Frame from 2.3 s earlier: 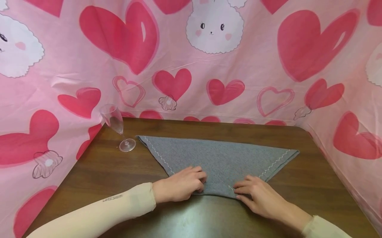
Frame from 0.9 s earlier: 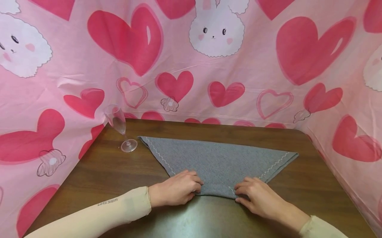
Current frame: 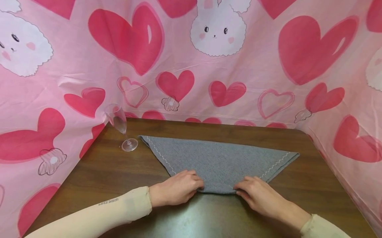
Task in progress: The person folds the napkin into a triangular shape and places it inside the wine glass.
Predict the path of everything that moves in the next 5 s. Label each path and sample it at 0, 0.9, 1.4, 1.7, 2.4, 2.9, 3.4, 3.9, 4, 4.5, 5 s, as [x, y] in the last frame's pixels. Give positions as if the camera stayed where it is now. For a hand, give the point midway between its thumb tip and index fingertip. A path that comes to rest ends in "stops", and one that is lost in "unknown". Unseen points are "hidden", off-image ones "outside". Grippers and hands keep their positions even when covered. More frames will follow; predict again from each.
left hand: [199, 192] [201, 179] [200, 173] [204, 172] [213, 178] [211, 179] [212, 180] [212, 176] stops
right hand: [236, 194] [236, 181] [235, 177] [235, 176] [221, 178] [217, 177] [220, 171] [219, 171] [219, 171] [217, 177] [217, 175]

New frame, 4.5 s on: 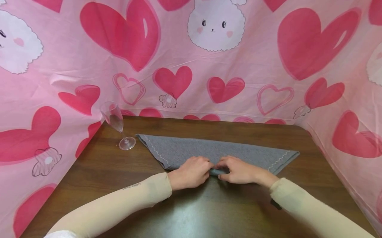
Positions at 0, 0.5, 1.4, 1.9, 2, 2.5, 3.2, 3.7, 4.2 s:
left hand: [212, 173] [213, 172] [212, 168] [207, 167] [205, 167] [186, 166] [178, 164] [175, 167] [182, 165]
right hand: [216, 175] [216, 173] [234, 171] [237, 171] [237, 171] [240, 172] [245, 170] stops

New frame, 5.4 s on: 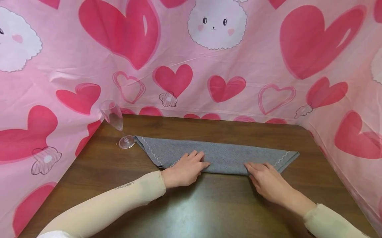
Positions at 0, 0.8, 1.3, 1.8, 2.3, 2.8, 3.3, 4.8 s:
left hand: [206, 170] [205, 170] [207, 167] [206, 168] [191, 167] [188, 164] [186, 166] [185, 167]
right hand: [248, 173] [234, 174] [232, 174] [234, 172] [234, 170] [234, 167] [235, 165] unknown

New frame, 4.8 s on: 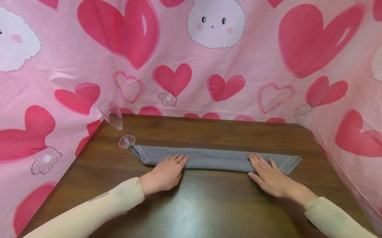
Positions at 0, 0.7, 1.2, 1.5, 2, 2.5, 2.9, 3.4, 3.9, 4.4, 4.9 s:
left hand: [184, 167] [174, 165] [174, 165] [173, 165] [172, 164] [171, 162] [170, 159] [169, 163] [162, 164] [153, 162] [147, 162]

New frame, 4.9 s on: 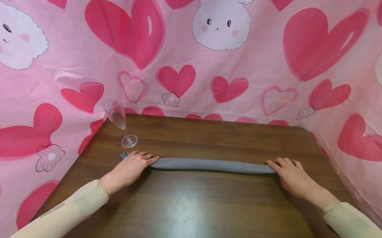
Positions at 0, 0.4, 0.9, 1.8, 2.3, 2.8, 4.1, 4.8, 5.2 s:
left hand: [150, 162] [147, 164] [151, 165] [168, 163] [208, 172] [207, 170] [174, 165] [161, 166] [166, 164]
right hand: [276, 170] [287, 170] [255, 174] [248, 176] [249, 175] [222, 173] [222, 175] [239, 178] unknown

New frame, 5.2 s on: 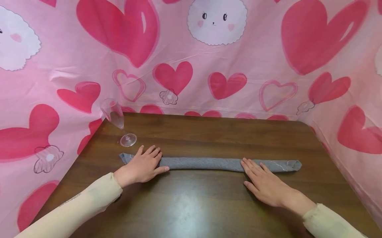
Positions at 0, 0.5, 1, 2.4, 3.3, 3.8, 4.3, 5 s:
gray cloth napkin: [211, 164] [210, 164] [210, 164] [212, 165] [215, 153] [218, 140] [224, 123] [225, 105]
left hand: [165, 162] [198, 165] [203, 167] [214, 163] [221, 150] [225, 136] [229, 119] [228, 96]

